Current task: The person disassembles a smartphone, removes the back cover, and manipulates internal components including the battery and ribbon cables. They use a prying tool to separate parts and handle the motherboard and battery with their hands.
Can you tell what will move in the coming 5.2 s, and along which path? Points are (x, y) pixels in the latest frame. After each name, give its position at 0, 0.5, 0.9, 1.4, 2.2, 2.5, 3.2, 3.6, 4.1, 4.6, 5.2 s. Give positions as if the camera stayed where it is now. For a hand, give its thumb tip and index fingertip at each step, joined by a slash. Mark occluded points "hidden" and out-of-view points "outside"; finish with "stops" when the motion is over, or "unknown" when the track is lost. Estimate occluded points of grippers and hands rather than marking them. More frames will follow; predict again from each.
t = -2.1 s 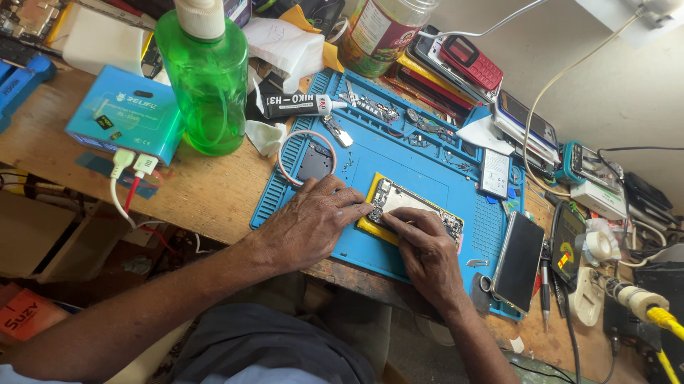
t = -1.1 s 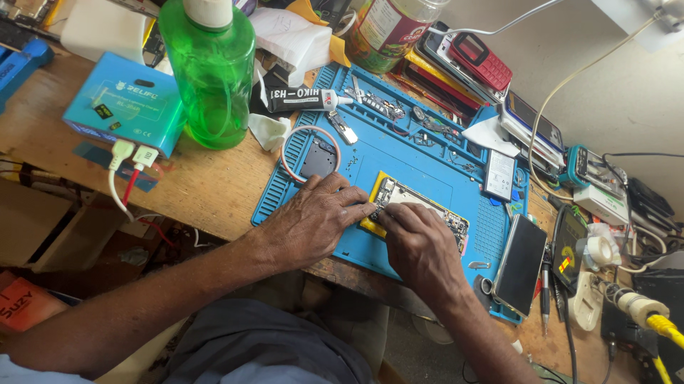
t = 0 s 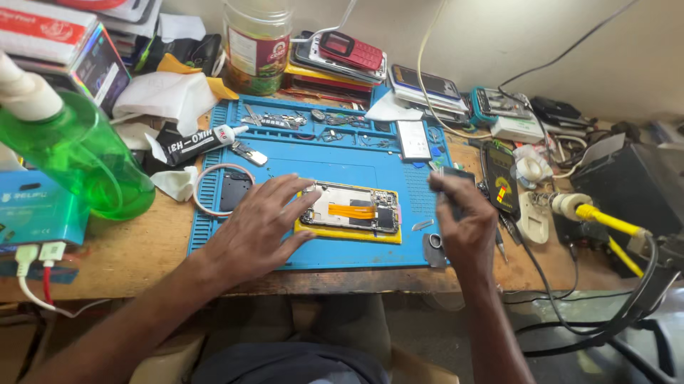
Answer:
blue plastic film strip: hidden hidden hidden hidden (319, 203) (323, 206) (315, 205) (317, 205) (329, 208) (336, 213) (335, 215)
left hand: (309, 238)/(316, 194) (369, 238)/(394, 215) (358, 209)/(376, 200) (360, 209)/(352, 190) (303, 197)/(312, 192) (305, 199)/(314, 195) (303, 196)/(316, 194) (304, 196)/(314, 192) (318, 209)/(322, 201) (322, 216)/(326, 208) (323, 218)/(327, 210)
right hand: (441, 196)/(434, 174) (416, 238)/(420, 215) (397, 227)/(397, 201) (360, 196)/(360, 177) (378, 221)/(373, 214) (407, 219)/(398, 216) (389, 219)/(381, 211) (321, 215)/(319, 198) (324, 222)/(333, 207) (346, 212)/(345, 209) (326, 224)/(338, 210)

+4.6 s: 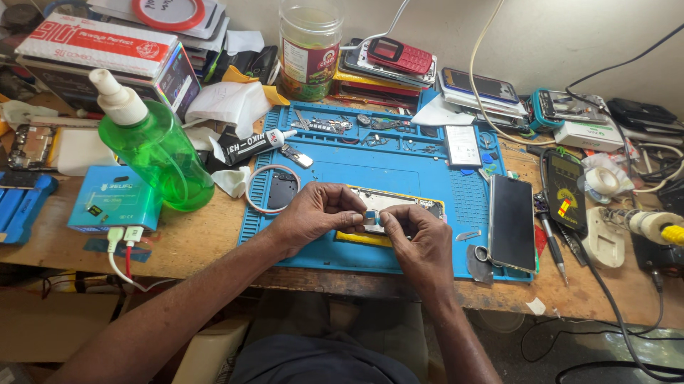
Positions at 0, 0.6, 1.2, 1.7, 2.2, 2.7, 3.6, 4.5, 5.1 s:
opened smartphone with yellow backing: (392, 215) (392, 215) (392, 215) (392, 215) (392, 215) (392, 217) (403, 226) (389, 231) (393, 231)
blue plastic film strip: (372, 217) (370, 218) (382, 220) (413, 217) (489, 250) stops
left hand: (358, 218)/(364, 211) (359, 221)/(365, 213) (359, 221)/(363, 214) (344, 214)/(347, 209) (357, 209)/(360, 202) (361, 226)/(375, 178) (371, 252)/(383, 214) (367, 176)/(357, 179) (380, 201)/(395, 183)
right hand: (383, 216)/(383, 213) (361, 227)/(374, 213) (389, 213)/(390, 218) (435, 217)/(433, 221) (476, 276)/(486, 254) (389, 218)/(407, 188) (418, 210)/(421, 194) (404, 209)/(403, 191) (433, 228)/(444, 197)

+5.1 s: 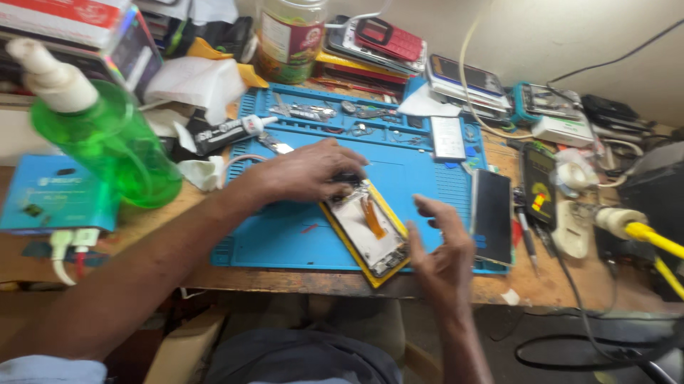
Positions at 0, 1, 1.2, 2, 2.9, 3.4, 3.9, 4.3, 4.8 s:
opened smartphone with yellow backing: (366, 227) (358, 207) (356, 230) (381, 222) (346, 227) (354, 226) (345, 222) (339, 221) (337, 221)
left hand: (353, 196)/(368, 178) (353, 221)/(370, 183) (318, 242)/(341, 190) (445, 308)/(451, 297) (323, 216)/(337, 206) (326, 210)/(332, 203) (320, 212)/(330, 202) stops
right hand: (405, 225)/(418, 194) (415, 263)/(420, 255) (450, 285)/(467, 263) (450, 302)/(441, 259) (356, 219)/(364, 212) (372, 202)/(374, 200) (354, 221)/(351, 204) (351, 223)/(344, 208) (353, 223)/(339, 206)

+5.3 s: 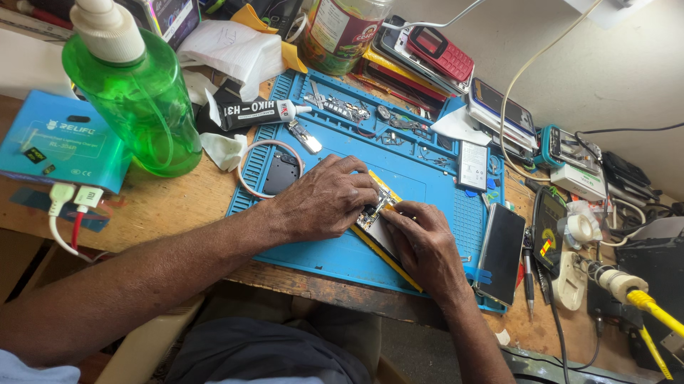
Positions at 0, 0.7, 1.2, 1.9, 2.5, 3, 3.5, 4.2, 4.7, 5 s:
opened smartphone with yellow backing: (381, 227) (382, 226) (381, 227) (379, 225) (381, 227) (387, 240) stops
left hand: (360, 211)/(373, 204) (362, 211)/(372, 206) (359, 209)/(369, 206) (358, 208)/(370, 202) (358, 209)/(370, 203) (361, 225)/(374, 201) (360, 216)/(372, 197) (375, 256)/(383, 223) (369, 253)/(387, 211) (367, 252)/(382, 199)
right hand: (392, 228)/(384, 212) (390, 231)/(383, 212) (391, 217)/(390, 203) (386, 220)/(384, 205) (387, 225)/(386, 211) (416, 230)/(413, 216) (397, 217)/(383, 208) (388, 220)/(386, 208) (406, 269)/(407, 244) (388, 288)/(403, 240)

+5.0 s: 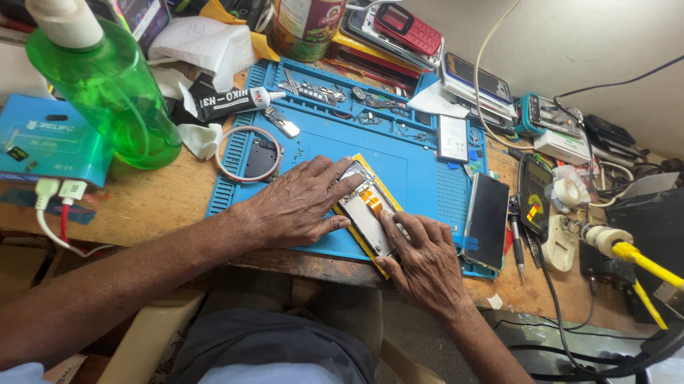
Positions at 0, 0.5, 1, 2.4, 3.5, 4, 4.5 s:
opened smartphone with yellow backing: (369, 215) (367, 211) (375, 212) (380, 213) stops
left hand: (349, 226)/(360, 174) (346, 226)/(358, 177) (344, 224)/(352, 171) (342, 203)/(378, 166) (352, 201)/(373, 162) (349, 200)/(373, 160) (356, 237)/(353, 176)
right hand: (374, 259)/(386, 213) (366, 252)/(380, 205) (388, 202)/(385, 191) (461, 249)/(446, 234) (375, 190)/(364, 169) (376, 185)/(361, 156) (393, 217)/(393, 202)

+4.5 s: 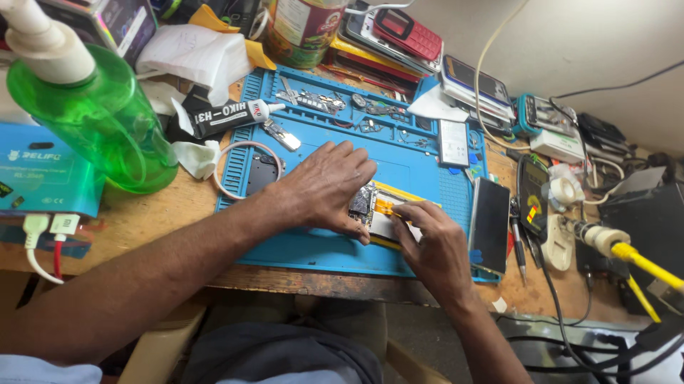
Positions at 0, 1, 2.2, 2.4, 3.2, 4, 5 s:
opened smartphone with yellow backing: (387, 215) (394, 228) (386, 226) (391, 230) stops
left hand: (362, 246)/(356, 182) (359, 237)/(371, 199) (344, 242)/(357, 201) (350, 248)/(367, 206) (352, 254)/(367, 208) stops
right hand: (398, 224)/(398, 208) (457, 245)/(449, 230) (461, 225)/(461, 201) (444, 242)/(455, 217) (385, 257)/(387, 245) (379, 254)/(384, 243) (382, 249)/(387, 244)

